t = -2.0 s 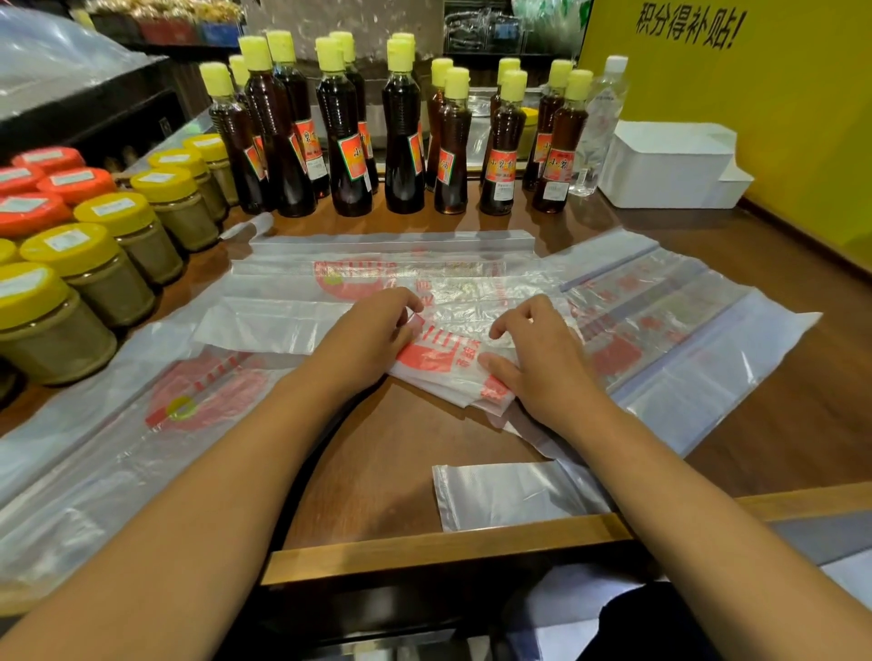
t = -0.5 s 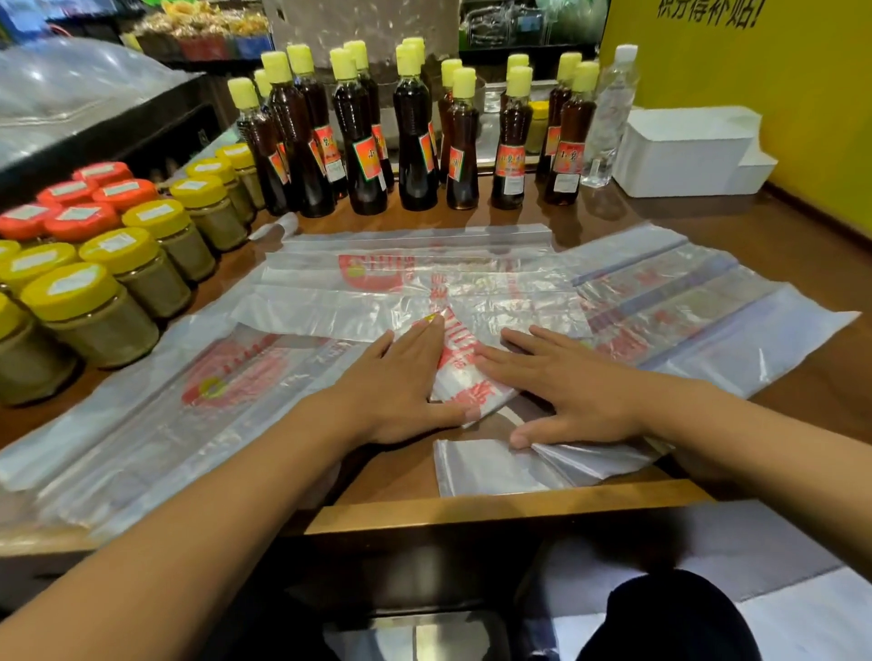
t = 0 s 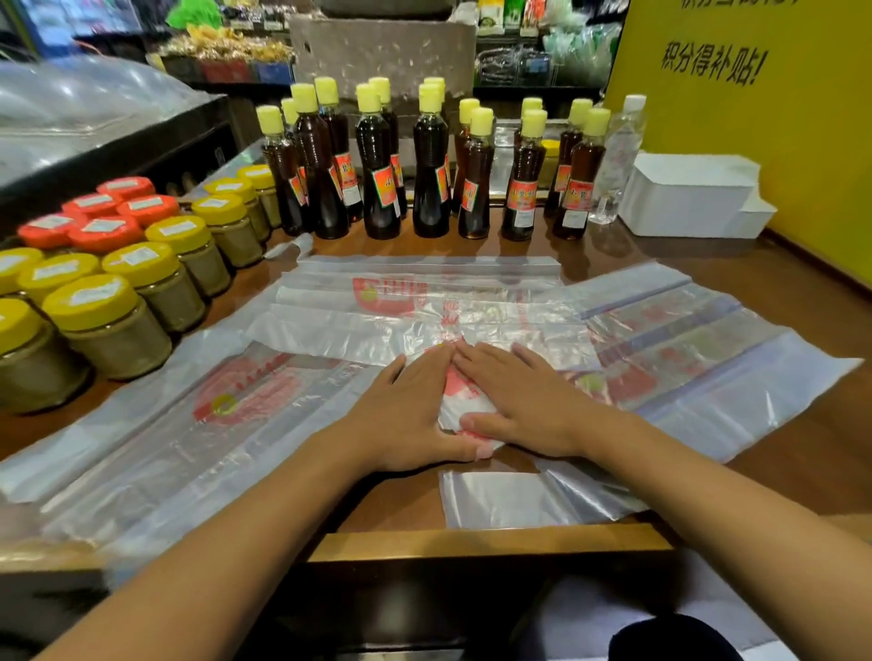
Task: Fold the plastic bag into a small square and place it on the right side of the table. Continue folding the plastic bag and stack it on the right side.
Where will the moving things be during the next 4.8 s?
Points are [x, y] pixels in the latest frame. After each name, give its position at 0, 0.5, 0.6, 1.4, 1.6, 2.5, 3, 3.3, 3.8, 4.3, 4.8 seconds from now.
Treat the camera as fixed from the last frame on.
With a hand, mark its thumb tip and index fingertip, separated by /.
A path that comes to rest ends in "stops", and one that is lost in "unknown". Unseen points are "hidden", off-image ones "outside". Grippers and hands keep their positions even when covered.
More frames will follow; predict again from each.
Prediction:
small folded plastic bag with red print: [466, 398] [460, 388] [466, 392] [472, 381] [492, 353] [793, 280] [756, 294] [753, 266] [763, 248] [783, 254] [783, 254]
large translucent plastic bag with red logo: [661, 382] [661, 382] [661, 382] [661, 382] [661, 382] [661, 382] [661, 382] [661, 382] [661, 382] [651, 378] [602, 391]
left hand: [494, 444]/[462, 340] [487, 443]/[434, 340] [486, 440]/[437, 338] [463, 390]/[435, 338] [437, 336]/[413, 305] [728, 299]/[715, 287] [746, 324]/[724, 311] [749, 331]/[738, 306] [746, 315]/[733, 308] [686, 277]/[696, 267] [646, 411]/[630, 338]
right hand: [458, 419]/[450, 351] [452, 418]/[459, 343] [459, 391]/[478, 327] [479, 359]/[474, 356] [508, 334]/[501, 324] [818, 280]/[810, 276] [767, 294]/[758, 293] [755, 276]/[760, 269] [757, 261]/[778, 247] [693, 369]/[718, 328] [676, 372]/[698, 348]

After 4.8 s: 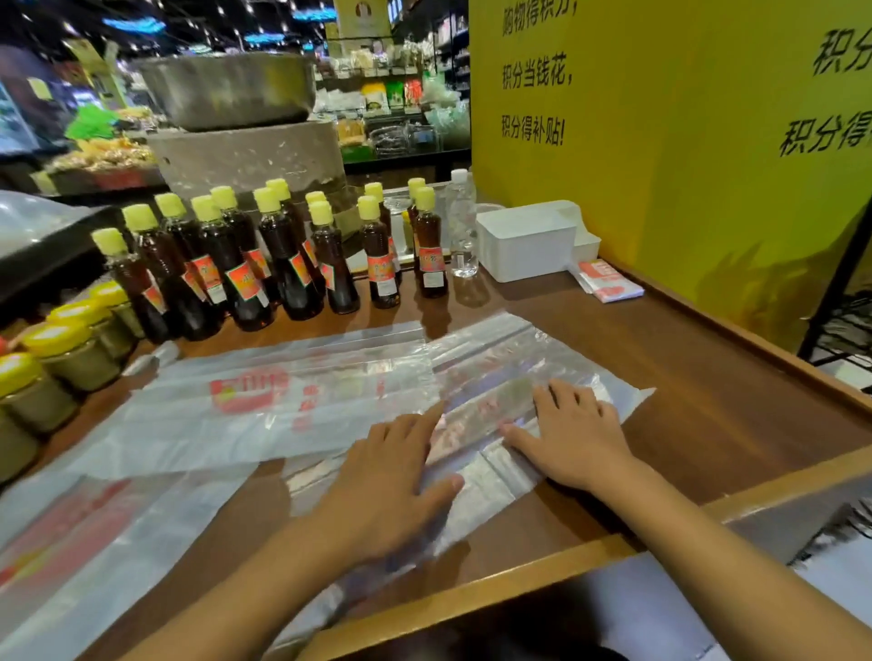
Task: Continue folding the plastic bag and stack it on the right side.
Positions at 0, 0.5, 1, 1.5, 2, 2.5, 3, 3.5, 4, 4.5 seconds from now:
large translucent plastic bag with red logo: [443, 450] [317, 519] [298, 525] [279, 507] [258, 512] [249, 521] [237, 484] [280, 489] [289, 503] [266, 521]
left hand: [460, 468]/[445, 398] [278, 618]/[288, 511] [248, 641]/[279, 513] [240, 598]/[244, 592] [179, 549]/[175, 573] [129, 566]/[140, 583] [65, 477]/[82, 465] [152, 390]/[142, 400] [277, 462]/[280, 434] [379, 648]/[380, 591]
right hand: [502, 417]/[532, 386] [407, 551]/[417, 489] [478, 531]/[473, 449] [472, 526]/[482, 502] [485, 476]/[476, 475] [490, 450]/[487, 465] [499, 395]/[489, 401] [453, 347]/[449, 359] [442, 374]/[447, 367] [468, 411]/[464, 417]

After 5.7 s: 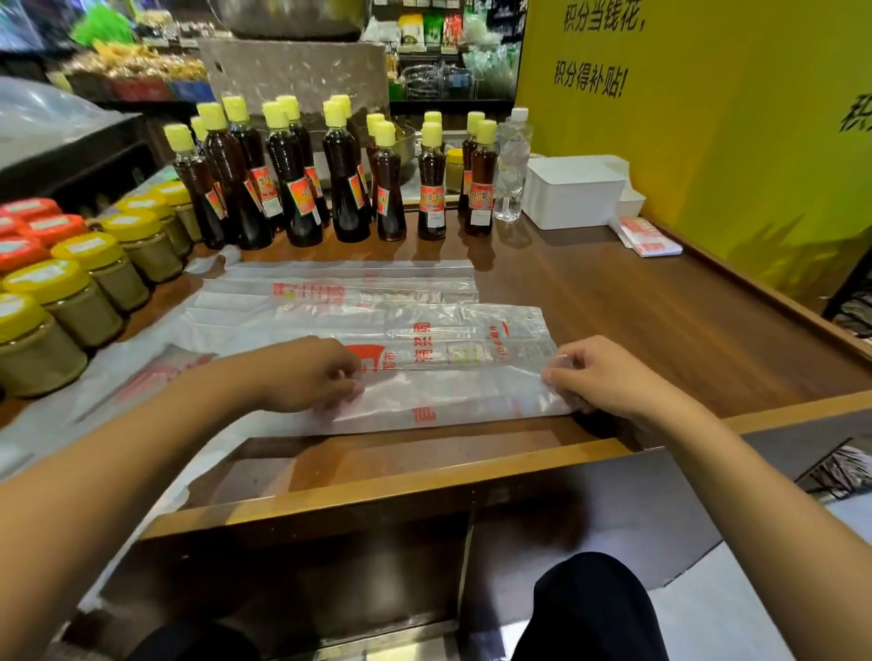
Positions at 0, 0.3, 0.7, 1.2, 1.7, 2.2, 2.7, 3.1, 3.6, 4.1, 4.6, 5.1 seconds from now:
large translucent plastic bag with red logo: [361, 371] [368, 356] [368, 352] [365, 358] [363, 355] [364, 353] [353, 355] [352, 356] [362, 357] [370, 357] [363, 358] [361, 355]
left hand: [364, 385]/[348, 400] [362, 372]/[349, 380] [359, 366]/[349, 371] [357, 366]/[345, 367] [386, 371]/[377, 372] [387, 380]/[380, 373] [378, 376]/[376, 352] [376, 377]/[369, 347] [376, 379]/[373, 351] [361, 384]/[356, 349] [252, 378]/[241, 347] [344, 350]/[342, 297]
right hand: [546, 375]/[565, 392] [539, 354]/[548, 372] [540, 346]/[547, 365] [534, 346]/[555, 363] [521, 349]/[519, 354] [402, 401]/[396, 378] [432, 377]/[429, 341] [525, 359]/[526, 315] [409, 370]/[414, 340] [410, 375]/[420, 340] [420, 377]/[430, 339] [418, 376]/[429, 339]

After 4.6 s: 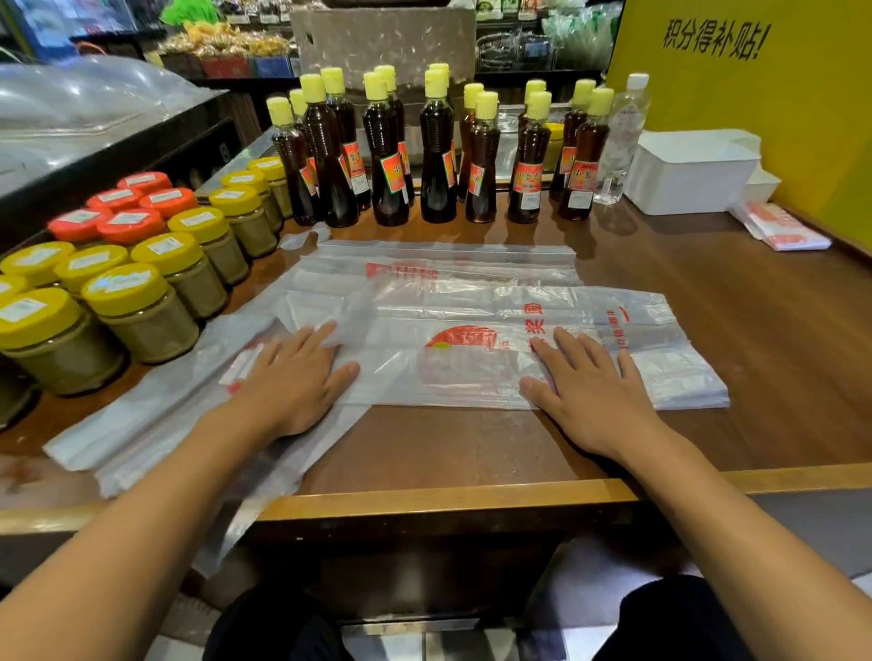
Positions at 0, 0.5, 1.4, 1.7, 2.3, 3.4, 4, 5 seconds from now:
large translucent plastic bag with red logo: [463, 349] [467, 347] [478, 346] [481, 343] [472, 347] [449, 366] [462, 362] [454, 371]
left hand: [352, 362]/[338, 329] [455, 341]/[454, 284] [399, 311]/[389, 285] [468, 319]/[465, 277] [536, 352]/[531, 312] [541, 387]/[558, 375] [519, 367]/[516, 326] [482, 368]/[463, 321]
right hand: [528, 375]/[536, 333] [527, 373]/[535, 334] [526, 336]/[527, 304] [523, 336]/[524, 305] [552, 309]/[554, 294] [590, 352]/[584, 337] [590, 373]/[582, 332] [524, 347]/[528, 306]

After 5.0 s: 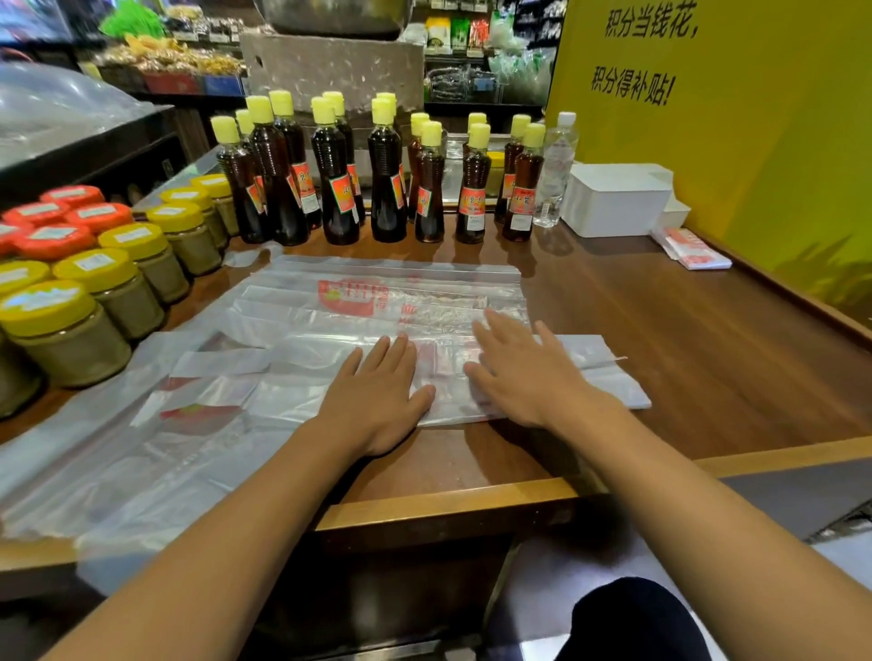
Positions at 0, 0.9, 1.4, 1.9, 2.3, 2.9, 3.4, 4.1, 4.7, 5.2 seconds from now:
large translucent plastic bag with red logo: [402, 384] [410, 379] [400, 383] [401, 378] [403, 375] [408, 361] [408, 351] [401, 350] [399, 347] [411, 349]
left hand: [428, 381]/[411, 336] [379, 362]/[371, 317] [427, 366]/[406, 330] [482, 379]/[482, 336] [520, 411]/[518, 404] [506, 341]/[492, 363] [494, 339]/[487, 333] [493, 322]/[477, 330] [494, 321]/[480, 326] [474, 311]/[467, 302]
right hand: [467, 359]/[471, 320] [431, 367]/[443, 329] [530, 360]/[551, 325] [563, 362]/[580, 329] [592, 344]/[577, 336] [615, 366]/[608, 383] [610, 340]/[613, 363] [599, 340]/[605, 353] [580, 332]/[577, 320] [507, 343]/[515, 317]

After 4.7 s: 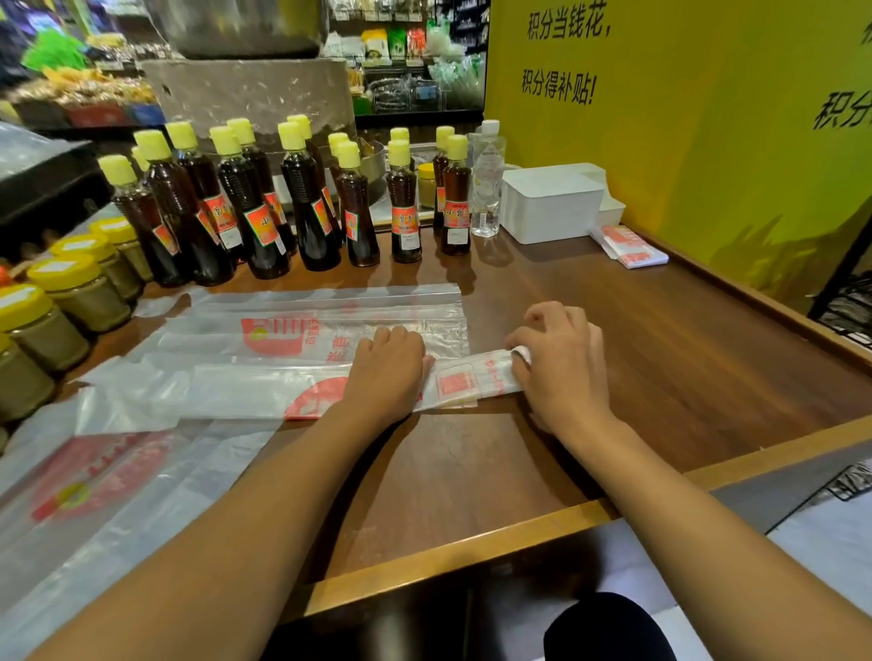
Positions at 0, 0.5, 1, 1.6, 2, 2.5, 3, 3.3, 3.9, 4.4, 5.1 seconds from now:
large translucent plastic bag with red logo: [324, 391] [340, 391] [351, 399] [372, 424] [400, 437] [399, 440] [398, 442] [399, 441] [400, 436] [398, 429] [390, 432]
left hand: [428, 349]/[414, 355] [401, 343]/[397, 332] [309, 401]/[309, 364] [330, 407]/[320, 390] [372, 424]/[370, 411] [346, 425]/[343, 414] [341, 428]/[340, 420] [334, 417]/[332, 420] [335, 409]/[329, 416] [356, 419]/[364, 400] [376, 444]/[373, 394]
right hand: [514, 354]/[510, 341] [442, 372]/[451, 341] [437, 377]/[440, 345] [363, 410]/[362, 386] [389, 408]/[387, 394] [391, 413]/[391, 403] [387, 410]/[392, 409] [391, 411]/[396, 412] [396, 400]/[396, 407] [400, 398]/[388, 397] [392, 424]/[381, 386]

